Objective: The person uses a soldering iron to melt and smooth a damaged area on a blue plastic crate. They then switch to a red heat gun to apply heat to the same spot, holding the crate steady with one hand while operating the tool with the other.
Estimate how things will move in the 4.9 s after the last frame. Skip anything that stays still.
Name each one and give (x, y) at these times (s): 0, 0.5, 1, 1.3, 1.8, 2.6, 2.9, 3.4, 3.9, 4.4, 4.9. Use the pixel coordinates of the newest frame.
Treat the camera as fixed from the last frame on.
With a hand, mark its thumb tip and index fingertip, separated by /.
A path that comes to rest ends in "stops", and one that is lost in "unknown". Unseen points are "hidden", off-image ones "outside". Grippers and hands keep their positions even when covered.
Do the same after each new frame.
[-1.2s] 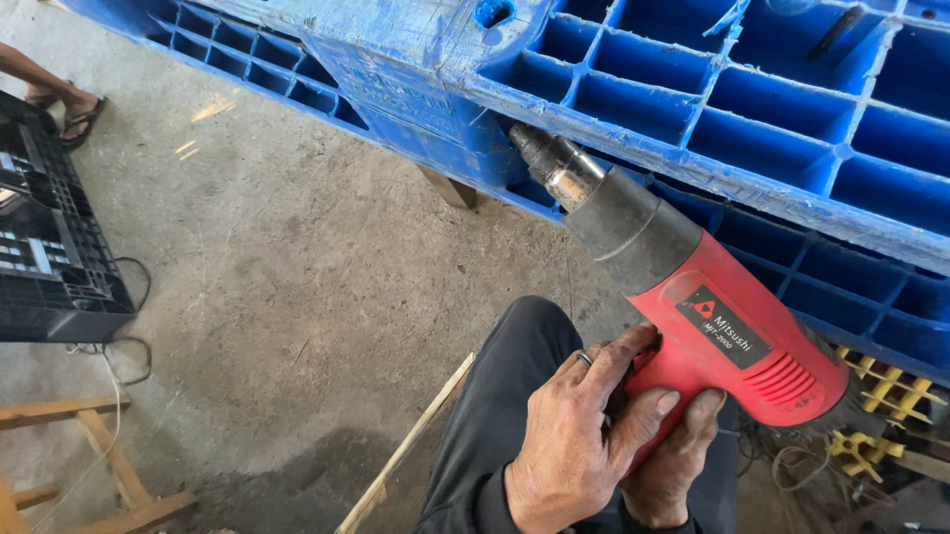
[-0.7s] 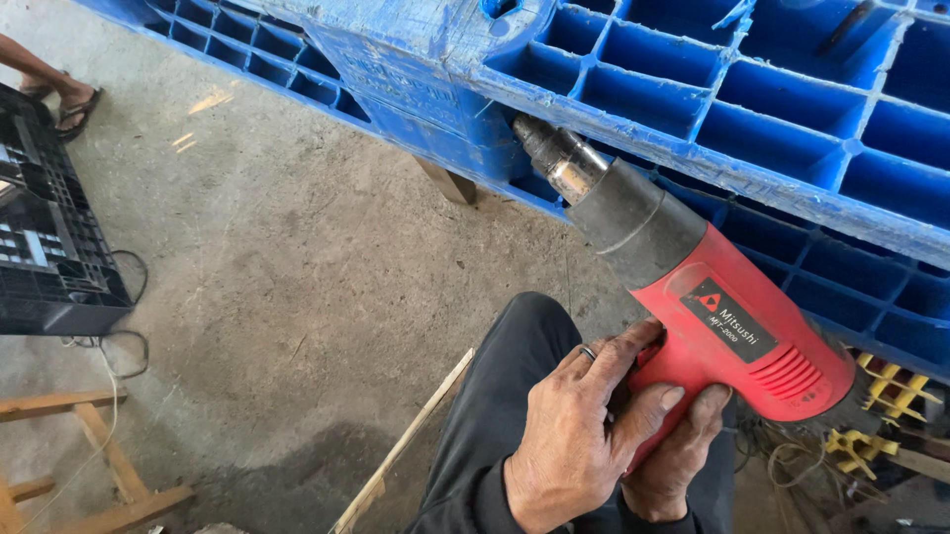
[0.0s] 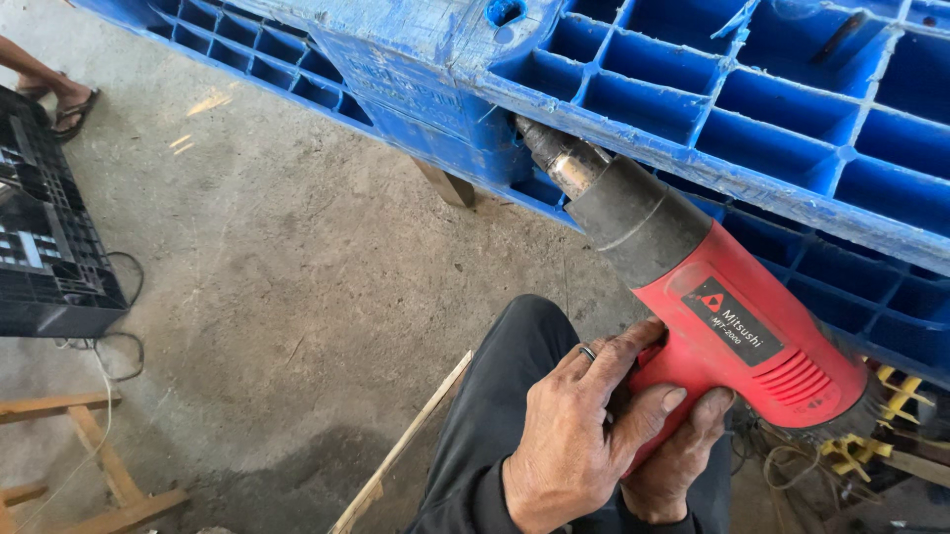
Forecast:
red heat gun: (705, 297) (719, 300) (702, 346) (599, 350) (528, 298) (592, 348) (605, 363) (632, 379) (734, 397) (696, 346) (692, 339)
left hand: (676, 398)/(655, 322) (685, 402)/(662, 327) (663, 408)/(643, 306) (618, 368)/(611, 327) (571, 294)/(501, 242) (653, 363)/(588, 275) (658, 392)/(605, 295) (670, 435)/(624, 314) (684, 408)/(717, 320) (648, 388)/(660, 311) (673, 449)/(672, 381)
right hand: (736, 404)/(685, 337) (747, 411)/(696, 339) (756, 439)/(649, 406) (629, 372)/(577, 373) (499, 349)/(489, 283) (523, 338)/(569, 276) (541, 347)/(574, 308) (574, 386)/(618, 333) (656, 505)/(668, 412) (618, 413)/(662, 358) (637, 415)/(660, 364)

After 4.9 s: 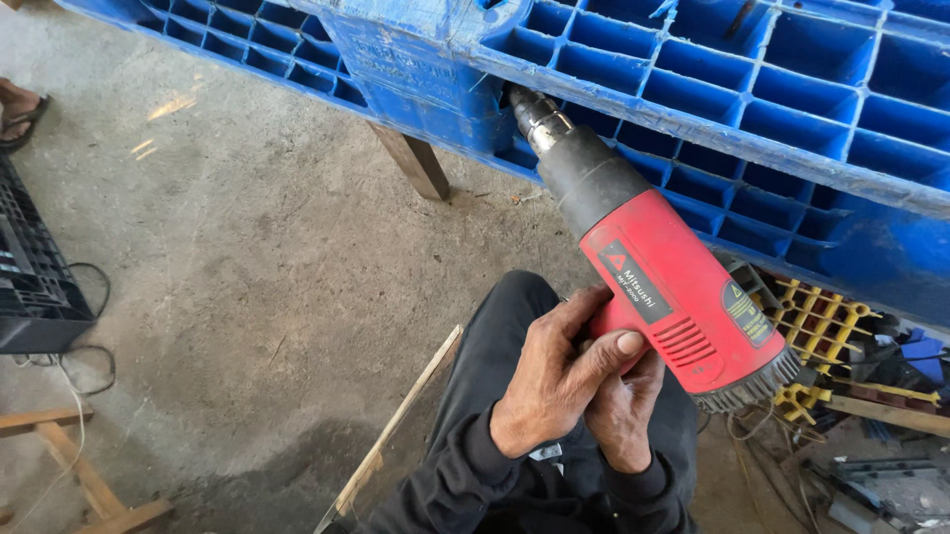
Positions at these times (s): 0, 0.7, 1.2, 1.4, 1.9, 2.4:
red heat gun: (646, 264) (634, 364) (675, 329) (676, 267) (652, 259) (639, 259)
left hand: (634, 338)/(632, 298) (339, 149)/(373, 155) (331, 158)/(365, 191) (434, 221)/(448, 226) (614, 397)/(589, 294) (614, 401)/(590, 292)
right hand: (607, 333)/(624, 296) (647, 461)/(619, 428) (651, 424)/(628, 381) (636, 362)/(633, 321) (598, 341)/(623, 305) (581, 340)/(612, 308)

